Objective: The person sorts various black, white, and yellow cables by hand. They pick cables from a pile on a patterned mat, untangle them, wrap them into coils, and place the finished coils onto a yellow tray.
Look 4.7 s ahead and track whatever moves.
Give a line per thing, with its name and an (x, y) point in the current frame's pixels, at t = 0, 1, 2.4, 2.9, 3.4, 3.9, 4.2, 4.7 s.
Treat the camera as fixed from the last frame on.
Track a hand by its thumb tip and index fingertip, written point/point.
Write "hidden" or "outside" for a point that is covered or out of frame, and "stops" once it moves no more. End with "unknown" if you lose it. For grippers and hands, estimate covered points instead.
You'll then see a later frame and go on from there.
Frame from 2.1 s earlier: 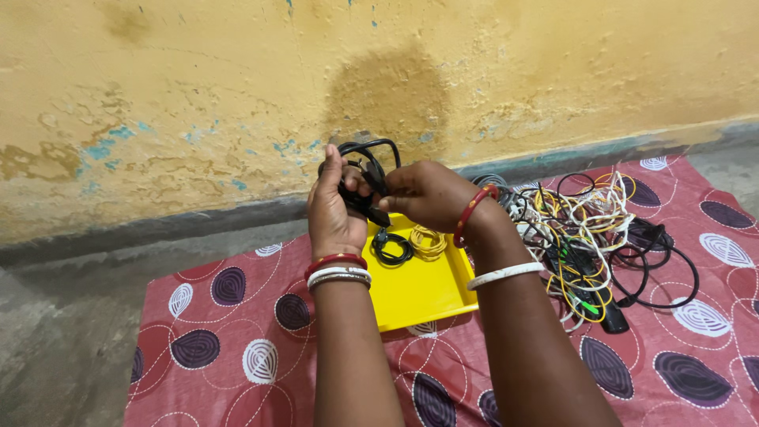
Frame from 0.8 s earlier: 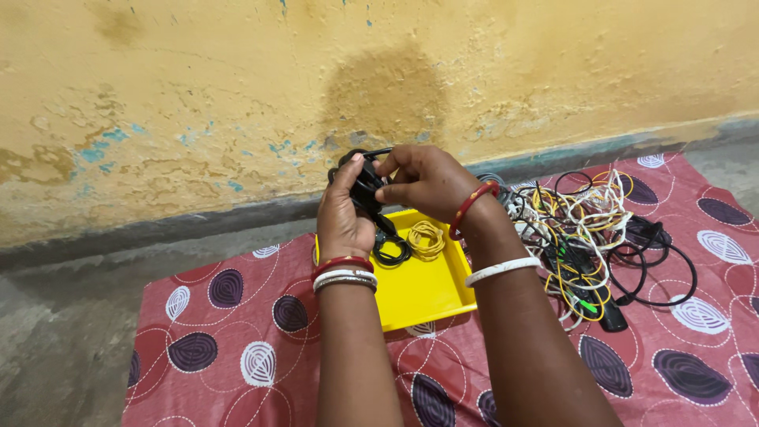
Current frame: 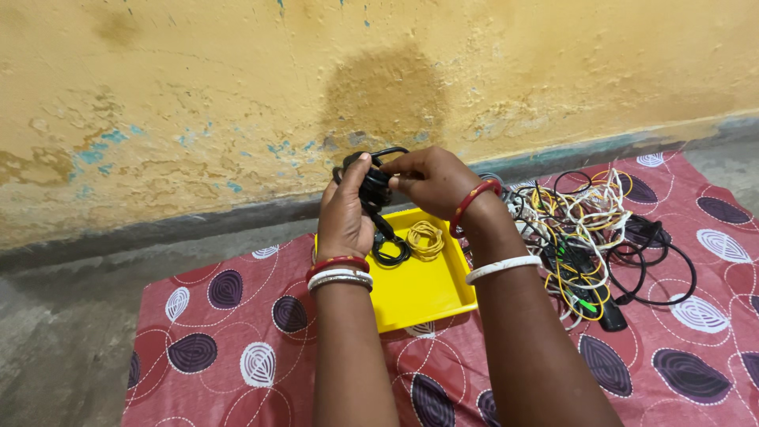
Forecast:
thick black cable: (371, 185) (385, 180) (401, 164) (393, 167) (398, 199) (386, 218) (391, 220) (406, 215)
left hand: (361, 158)/(365, 159) (347, 149)/(387, 159) (414, 171)/(415, 155) (389, 161)/(388, 152) (381, 147)/(380, 136) (339, 147)/(341, 142) (347, 156)/(349, 160) (416, 200)/(406, 184)
right hand: (393, 185)/(385, 171) (371, 195)/(388, 178) (430, 160)/(424, 157) (403, 160)/(398, 158) (402, 198)/(406, 180) (391, 212)/(379, 190) (390, 199)/(376, 179) (408, 173)/(401, 182)

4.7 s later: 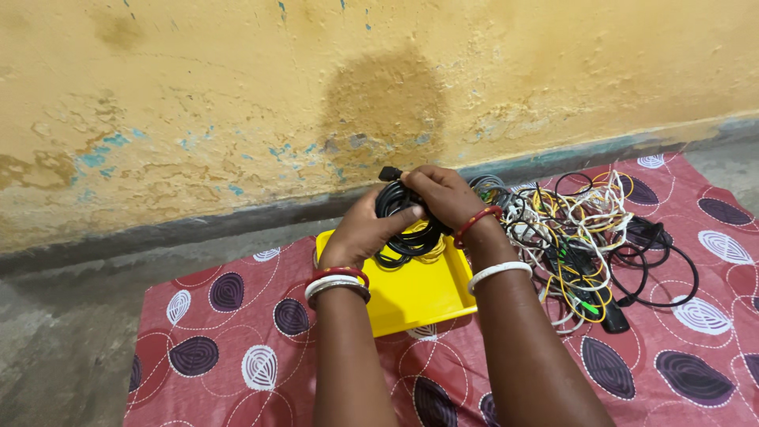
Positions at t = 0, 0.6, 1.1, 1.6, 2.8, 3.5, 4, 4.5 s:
left hand: (417, 203)/(407, 187) (417, 212)/(413, 195) (399, 194)/(397, 193) (405, 198)/(395, 192) (399, 206)/(400, 179) (423, 225)/(408, 186) (417, 200)/(407, 201) (414, 206)/(400, 186)
right hand: (409, 176)/(402, 185) (411, 175)/(401, 186) (405, 224)/(394, 192) (413, 207)/(409, 193) (411, 188)/(405, 193) (424, 194)/(415, 198) (428, 201)/(422, 204) (413, 211)/(407, 199)

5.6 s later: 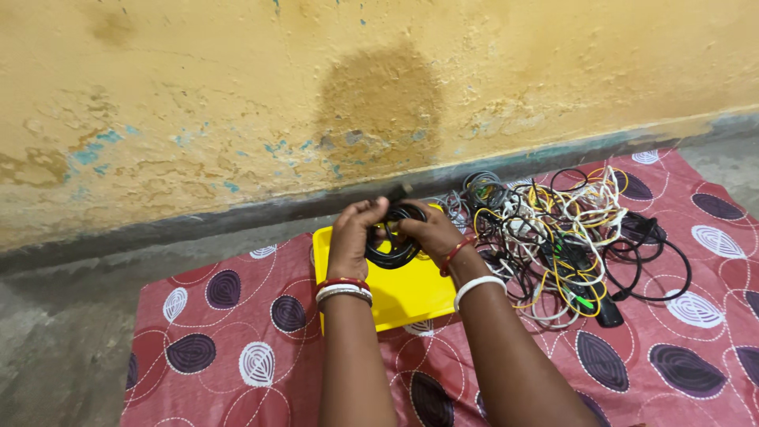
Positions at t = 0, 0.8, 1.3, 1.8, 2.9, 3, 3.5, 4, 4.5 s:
thick black cable: (394, 234) (392, 248) (392, 250) (383, 247) (356, 274) (353, 272) (353, 267) (350, 265) (349, 258)
left hand: (373, 199)/(373, 204) (382, 223)/(391, 224) (372, 215)/(379, 218) (351, 224)/(359, 225) (336, 274)/(342, 273) (336, 272)/(342, 269) (348, 268)/(323, 258) (340, 267)/(329, 262) (335, 256)/(332, 248)
right hand: (396, 227)/(388, 211) (411, 223)/(398, 201) (396, 229)/(392, 216) (396, 234)/(394, 235) (368, 281)/(371, 275) (363, 283)/(367, 276) (364, 283)/(371, 274) (358, 290)/(374, 262) (366, 278)/(371, 254)

